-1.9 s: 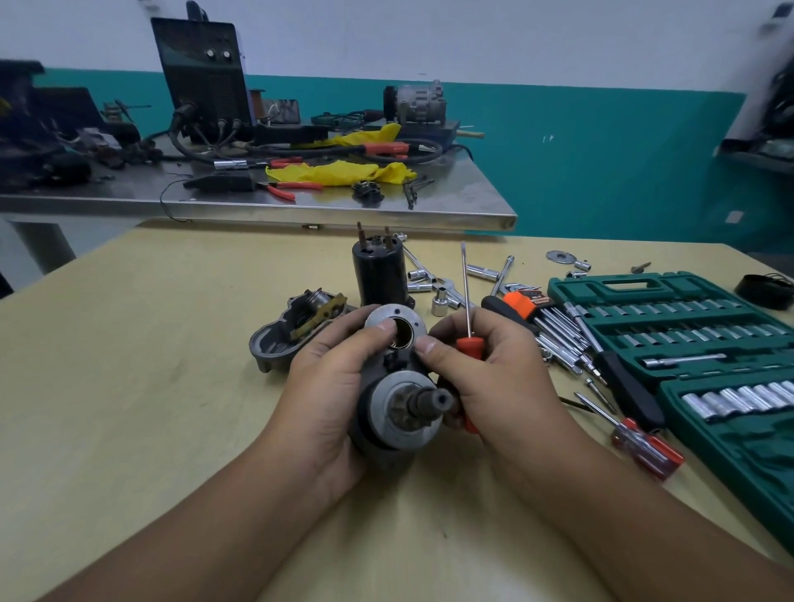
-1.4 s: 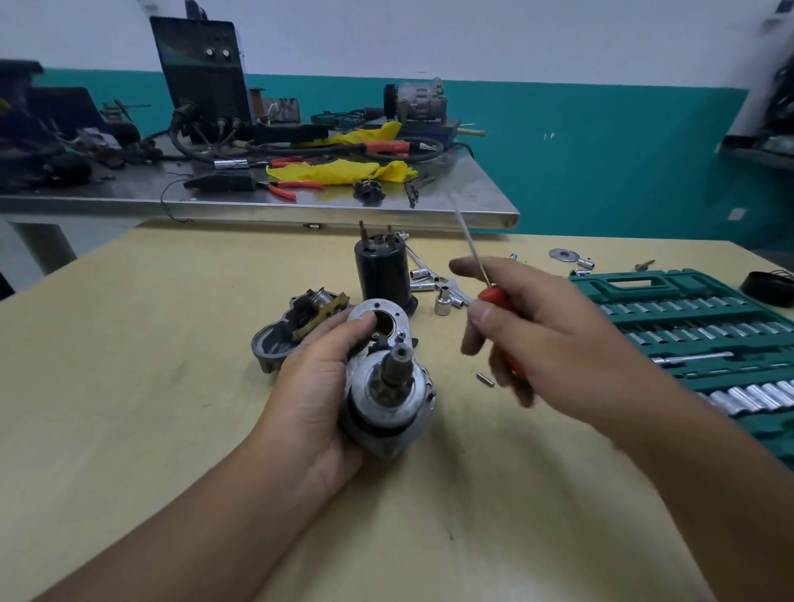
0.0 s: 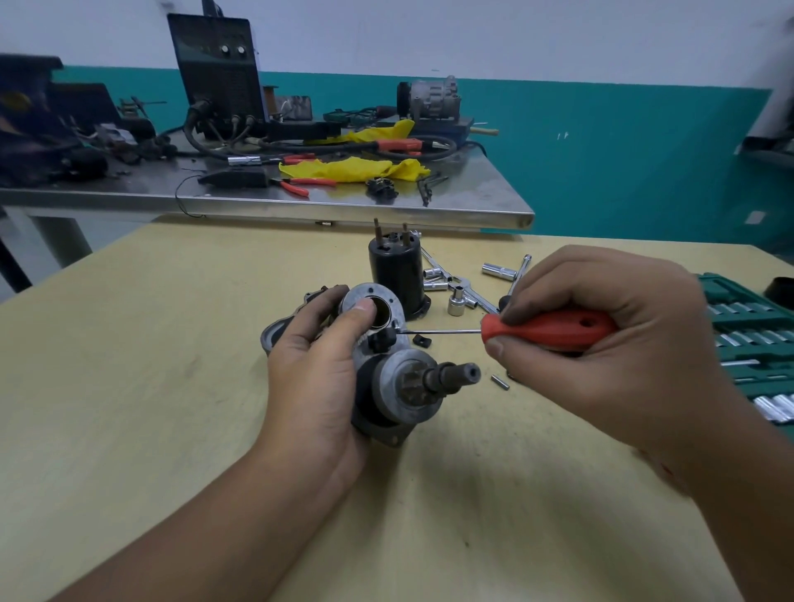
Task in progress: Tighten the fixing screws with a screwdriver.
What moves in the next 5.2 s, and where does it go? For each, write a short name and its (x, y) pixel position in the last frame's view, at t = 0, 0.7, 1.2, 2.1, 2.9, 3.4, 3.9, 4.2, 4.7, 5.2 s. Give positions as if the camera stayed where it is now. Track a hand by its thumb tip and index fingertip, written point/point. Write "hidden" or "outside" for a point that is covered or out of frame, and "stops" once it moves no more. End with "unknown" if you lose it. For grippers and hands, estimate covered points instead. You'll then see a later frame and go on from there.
starter motor drive assembly with solenoid: (388, 365) (400, 380) (417, 423) (448, 421) stops
red-handled screwdriver: (499, 329) (529, 274) (513, 303) (530, 302) (507, 322) (498, 333) (498, 332) (497, 330) (490, 334) (476, 324)
small silver screw: (398, 331) (412, 263) (417, 261) (444, 265) hidden hidden hidden hidden hidden hidden
left hand: (373, 302)/(359, 284) (402, 318)/(417, 304) (454, 355)/(453, 323) (575, 527)/(538, 526) (416, 283)/(421, 268) (424, 293)/(427, 284) (419, 283)/(422, 286) (425, 286)/(427, 287) (414, 296)/(419, 294) (419, 291)/(419, 285)
right hand: (489, 339)/(503, 322) (525, 292)/(560, 261) (520, 292)/(539, 303) (527, 293)/(548, 300) (505, 326)/(538, 331) (496, 348)/(500, 333) (497, 342)/(499, 315) (499, 342)/(503, 324) (487, 350)/(492, 326) (487, 330)/(470, 331)

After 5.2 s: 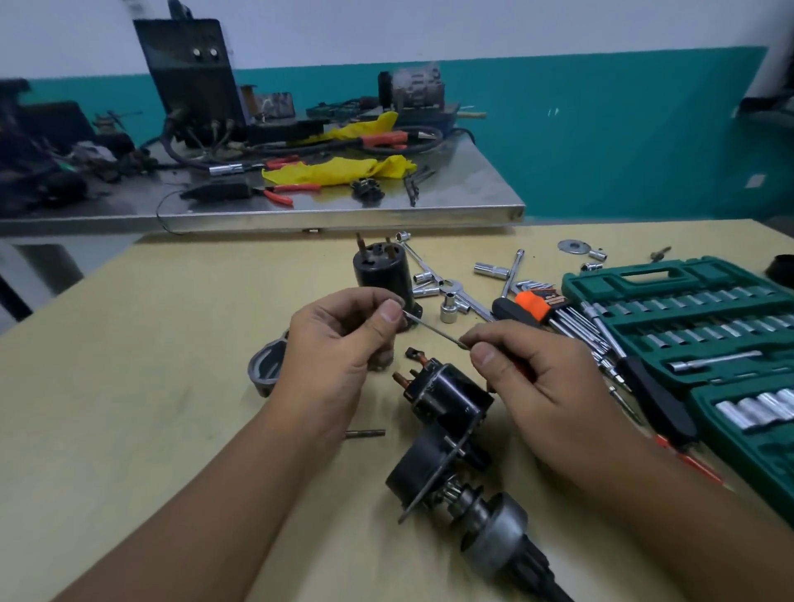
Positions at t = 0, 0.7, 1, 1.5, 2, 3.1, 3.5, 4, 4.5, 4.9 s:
starter motor drive assembly with solenoid: (439, 457) (439, 457) (439, 457) (439, 457) (439, 457) (422, 434) (419, 411) (430, 429) (418, 408) (435, 429)
red-handled screwdriver: (464, 345) (484, 333) hidden hidden hidden hidden hidden hidden hidden hidden
small silver screw: hidden hidden hidden hidden hidden (495, 343) (470, 366) (468, 366) (456, 385) (459, 387)
left hand: (404, 314)/(404, 306) (470, 327)/(479, 317) (474, 331)/(485, 338) (478, 352)/(484, 367) (489, 367)/(490, 371) (454, 406)/(466, 347) (420, 398)/(422, 329) (441, 417)/(438, 329) (410, 397)/(412, 322) (425, 406)/(428, 326)
right hand: (475, 351)/(458, 353) (489, 337)/(474, 309) (489, 331)/(477, 324) (490, 363)/(486, 362) (489, 366)/(495, 380) (500, 348)/(493, 354) (479, 372)/(477, 383) (474, 377)/(477, 389) (463, 394)/(462, 407) (463, 398)/(465, 406)

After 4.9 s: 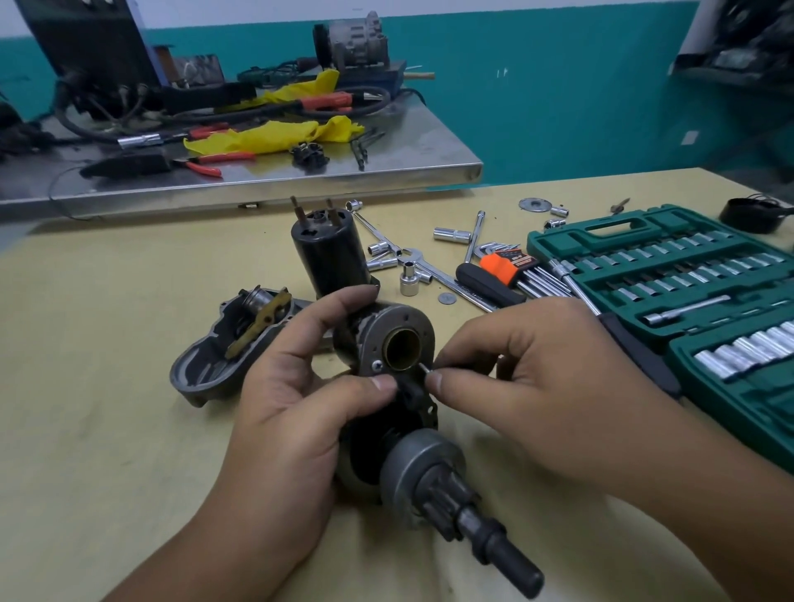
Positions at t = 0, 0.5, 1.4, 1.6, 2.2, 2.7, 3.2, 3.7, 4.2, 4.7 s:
starter motor drive assembly with solenoid: (399, 422) (404, 421) (398, 396) (399, 397) (397, 398) (396, 394) (392, 393) (426, 425) (410, 344) (409, 329)
red-handled screwdriver: hidden hidden (609, 489) (581, 467) (550, 442) (578, 456) (538, 433) (537, 441) (598, 492) (526, 439)
small silver screw: (424, 367) (433, 370) hidden hidden (434, 364) (437, 362) (435, 357) (441, 357) hidden hidden
left hand: (386, 395)/(381, 298) (399, 395)/(391, 297) (422, 393)/(420, 294) (426, 396)/(423, 299) (422, 389)/(404, 283) (419, 386)/(402, 283) (422, 378)/(405, 274) (407, 379)/(464, 310) (440, 373)/(481, 330) (447, 383)/(454, 374)
right hand: (431, 379)/(434, 390) (437, 380)/(438, 394) (437, 365)/(445, 396) (434, 367)/(436, 394) (437, 385)/(448, 386) (446, 357)/(462, 390) (436, 364)/(445, 389) (459, 373)/(447, 347) (483, 349)/(458, 313) (482, 379)/(465, 322)

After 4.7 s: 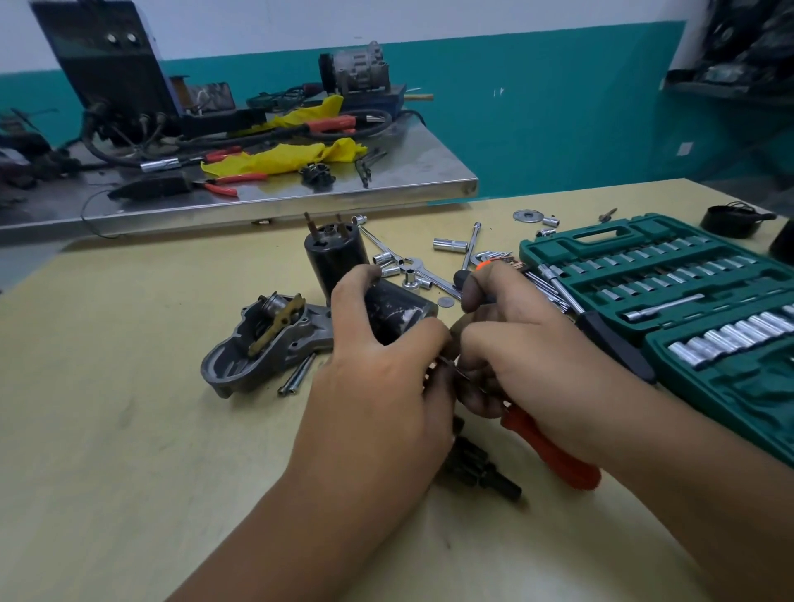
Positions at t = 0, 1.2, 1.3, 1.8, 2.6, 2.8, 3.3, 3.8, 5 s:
starter motor drive assembly with solenoid: (409, 323) (350, 382) (353, 386) (385, 393) (393, 393) (394, 389) (393, 390) (394, 390) (383, 388)
red-handled screwdriver: (514, 418) (556, 389) hidden hidden hidden hidden hidden hidden (465, 372)
left hand: (443, 369)/(449, 361) (338, 326)/(336, 283) (336, 324)/(352, 300) (361, 334)/(369, 302) (367, 331)/(371, 295) (370, 331)/(374, 297) (365, 334)/(375, 304) (368, 336)/(375, 304) (357, 333)/(368, 305)
right hand: (472, 364)/(458, 317) (407, 363)/(385, 368) (410, 350)/(401, 355) (399, 359)/(402, 354) (399, 353)/(431, 357) (398, 348)/(434, 357) (399, 345)/(431, 363) (403, 336)/(427, 363) (459, 357)/(480, 368)

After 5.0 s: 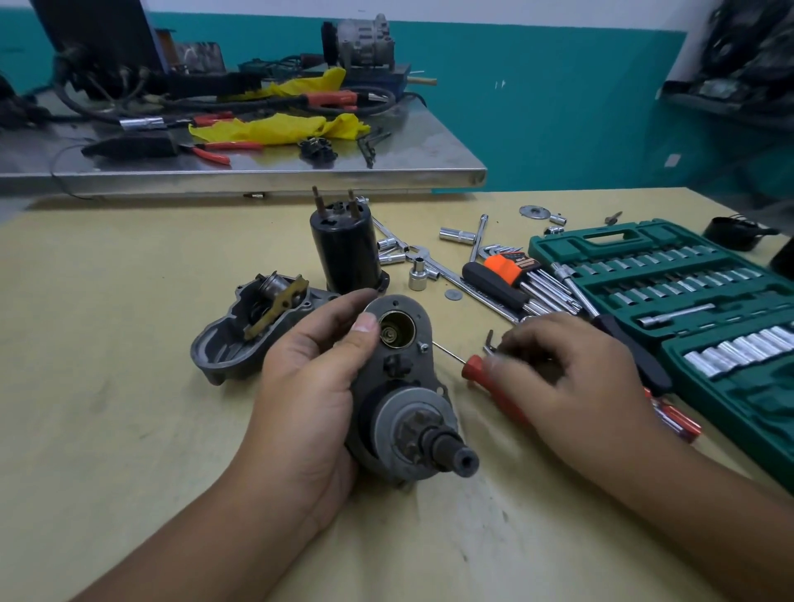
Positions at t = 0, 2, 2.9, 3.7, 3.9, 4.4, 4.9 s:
starter motor drive assembly with solenoid: (399, 385) (394, 387) (402, 375) (402, 365) stops
red-handled screwdriver: (478, 370) (538, 332) (510, 311) (486, 290) (494, 279) (503, 269) (504, 270)
small silver screw: (423, 348) (410, 343) (413, 327) hidden hidden hidden (393, 315)
left hand: (375, 324)/(385, 293) (399, 333)/(394, 293) (409, 325)/(393, 281) (398, 310)/(376, 274) (395, 306)/(373, 274) (391, 306)/(369, 275) (388, 308)/(365, 271)
right hand: (478, 355)/(497, 368) (627, 299)/(600, 294) (582, 319)/(585, 254) (559, 247)/(530, 186) (599, 241)/(579, 190) (622, 221)/(597, 196) (623, 219)/(593, 201)

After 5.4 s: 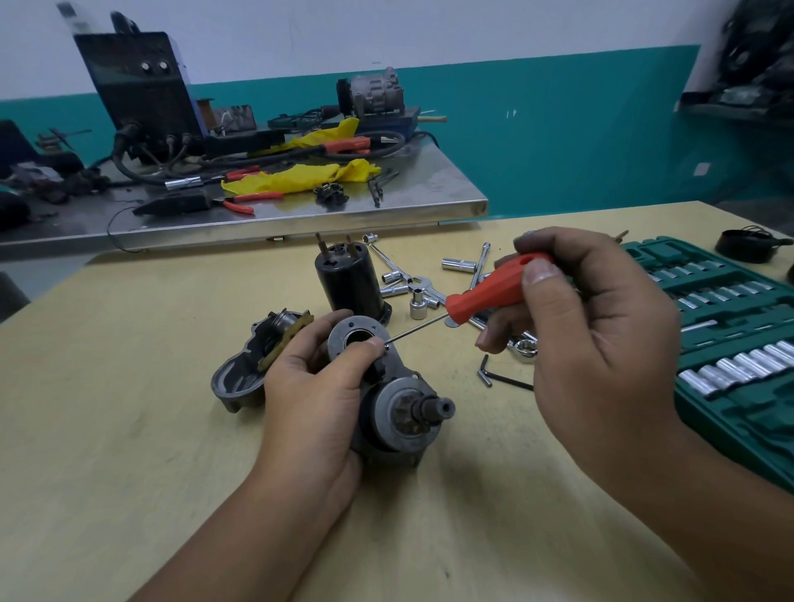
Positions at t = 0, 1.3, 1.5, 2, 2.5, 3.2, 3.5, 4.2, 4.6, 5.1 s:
starter motor drive assembly with solenoid: (388, 389) (387, 389) (388, 388) (389, 387) (391, 388) (379, 389) (393, 390) (404, 389) (414, 383) (421, 377)
red-handled screwdriver: (466, 307) (478, 302) (479, 301) (477, 301) (471, 307) (481, 301) (474, 308) (490, 296) (501, 294) (511, 289)
left hand: (381, 337)/(359, 306) (385, 339)/(357, 307) (384, 337)/(358, 307) (381, 336)/(358, 307) (383, 337)/(361, 309) (388, 338)/(387, 322) (388, 336)/(396, 323) (393, 339)/(403, 335) (406, 333)/(414, 333) (418, 329)/(425, 329)
right hand: (541, 262)/(520, 245) (559, 257)/(535, 244) (561, 258)/(536, 246) (559, 254)/(534, 242) (545, 254)/(527, 243) (566, 248)/(544, 238) (554, 255)/(535, 236) (571, 246)/(552, 237) (582, 241)/(557, 237) (585, 241)/(565, 239)

